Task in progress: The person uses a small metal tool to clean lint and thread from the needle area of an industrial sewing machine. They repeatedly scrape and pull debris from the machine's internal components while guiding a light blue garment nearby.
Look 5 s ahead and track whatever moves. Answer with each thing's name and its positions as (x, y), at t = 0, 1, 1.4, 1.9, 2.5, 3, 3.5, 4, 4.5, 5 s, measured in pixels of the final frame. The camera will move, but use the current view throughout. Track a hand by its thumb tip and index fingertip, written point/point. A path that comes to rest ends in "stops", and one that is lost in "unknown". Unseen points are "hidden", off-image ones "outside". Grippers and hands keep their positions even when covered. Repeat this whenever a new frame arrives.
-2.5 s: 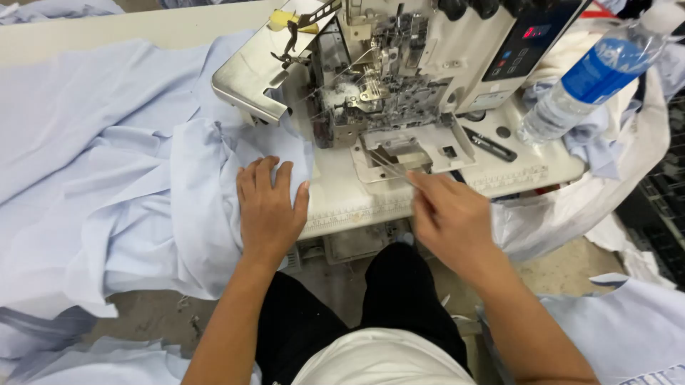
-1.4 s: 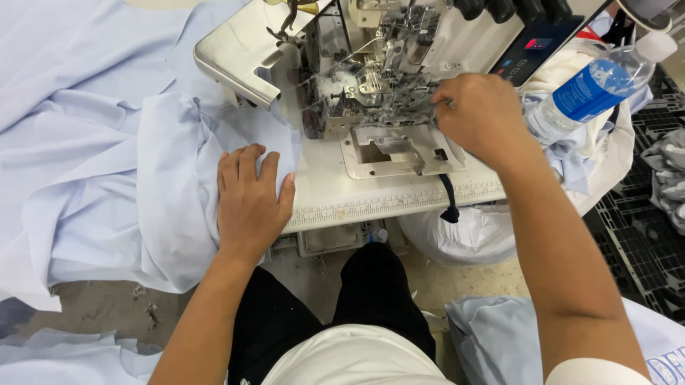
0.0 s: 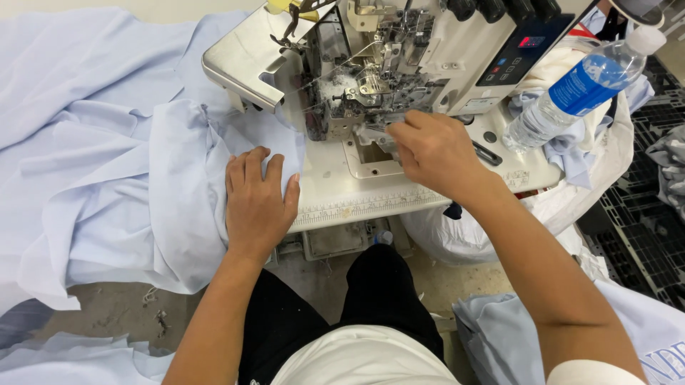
metal tweezers: (387, 133) (393, 166) (370, 163) (451, 148) (426, 106) (405, 107) (400, 118) (393, 112) (396, 117) (411, 115)
right hand: (400, 134)/(397, 140) (397, 185)/(394, 177) (373, 175)/(375, 175) (455, 157)/(451, 146) (426, 112)/(420, 117) (413, 110)/(407, 124) (409, 122)/(403, 131) (402, 120)/(402, 129) (403, 124)/(405, 133) (416, 122)/(416, 131)

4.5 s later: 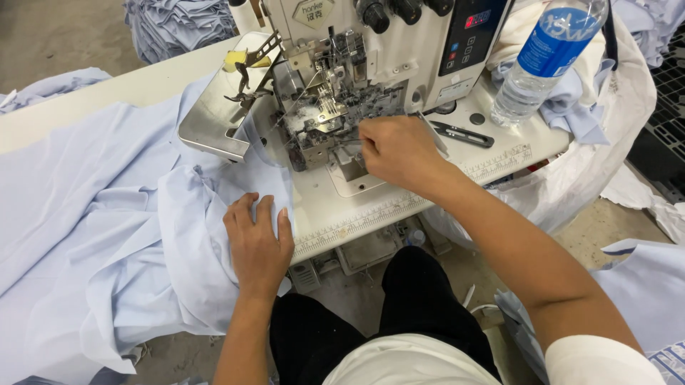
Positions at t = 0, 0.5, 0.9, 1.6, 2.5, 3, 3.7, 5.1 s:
metal tweezers: (359, 138) (372, 132) (376, 126) (367, 136) (360, 217) (336, 202) (332, 213) (415, 137)
left hand: (281, 209)/(269, 200) (281, 210)/(270, 201) (281, 210)/(269, 201) (281, 211)/(270, 203) (284, 211)/(273, 202) (286, 210)/(275, 200) (282, 209)/(276, 196) (332, 222)/(328, 215)
right hand: (367, 143)/(371, 151) (379, 138)/(382, 145) (386, 127)/(383, 133) (379, 144)/(369, 144) (369, 230)/(363, 226) (351, 218)/(345, 210) (343, 222)/(337, 218) (432, 141)/(428, 150)

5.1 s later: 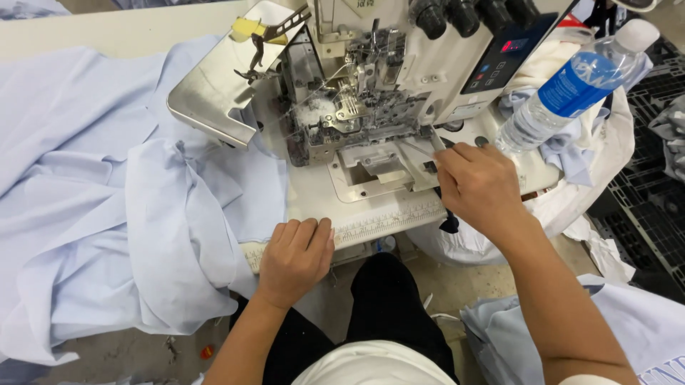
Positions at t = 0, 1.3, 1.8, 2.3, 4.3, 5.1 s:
metal tweezers: (430, 154) (399, 147) (397, 134) (397, 134) hidden (421, 154)
left hand: (330, 230)/(328, 222) (326, 232)/(325, 223) (329, 232)/(327, 223) (329, 232)/(328, 223) (474, 268)/(477, 263) (315, 216)/(312, 209)
right hand: (446, 161)/(442, 169) (407, 147)/(407, 150) (400, 139)/(404, 146) (404, 137)/(397, 140) unknown

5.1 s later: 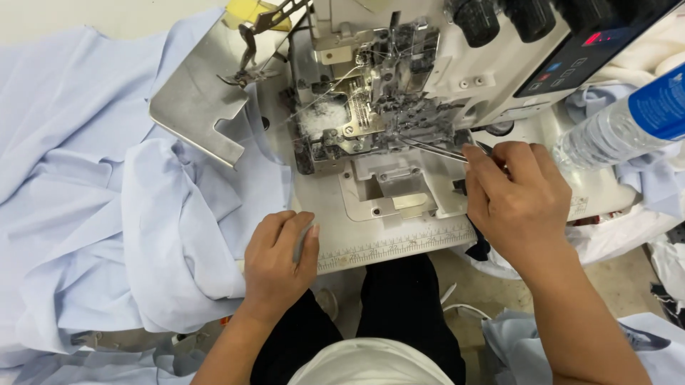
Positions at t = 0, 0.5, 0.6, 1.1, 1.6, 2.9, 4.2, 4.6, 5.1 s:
metal tweezers: (449, 154) (450, 155) (444, 153) (445, 156) (445, 160) (435, 143) (415, 161) (417, 171) (409, 156)
right hand: (481, 151)/(468, 148) (478, 151)/(463, 148) (475, 151)/(460, 151) (479, 155)/(462, 154) (472, 158)/(459, 156) (455, 144)/(446, 143) (443, 171)/(432, 170) (444, 180)/(433, 180) (435, 165)/(426, 168)

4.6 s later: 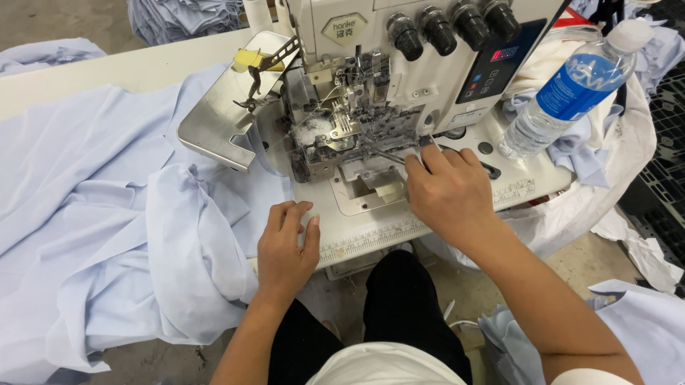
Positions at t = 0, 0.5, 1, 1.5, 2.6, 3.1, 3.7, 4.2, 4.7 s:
metal tweezers: (398, 159) (391, 150) (414, 156) (412, 156) (418, 137) (413, 137) (401, 130) (397, 130) (412, 137)
right hand: (419, 164)/(411, 165) (412, 155)/(405, 158) (434, 160)/(430, 163) (423, 161)/(419, 160) (433, 146)/(423, 135) (425, 147)/(417, 137) (415, 144)/(406, 133) (414, 143)/(404, 132) (429, 147)/(418, 132)

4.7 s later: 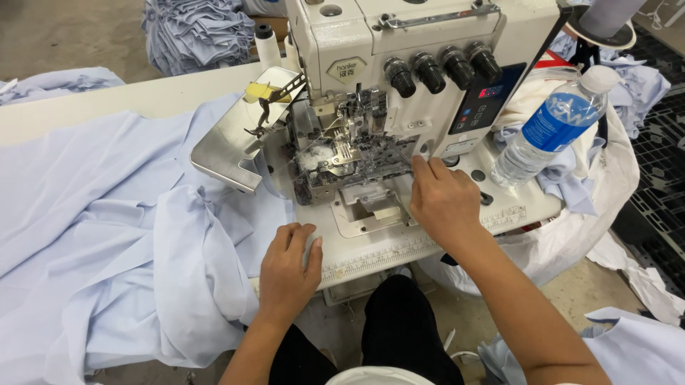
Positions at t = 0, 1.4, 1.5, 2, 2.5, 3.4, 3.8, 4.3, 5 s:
metal tweezers: (410, 164) (395, 159) (401, 160) (409, 164) (409, 168) (406, 165) (429, 186) (398, 186) (414, 185)
right hand: (426, 173)/(416, 159) (412, 171)/(401, 157) (417, 173)/(404, 159) (424, 179)/(416, 168) (423, 184)/(413, 171) (424, 179)/(414, 167) (435, 197)/(427, 182) (414, 193)/(403, 190) (432, 194)/(427, 194)

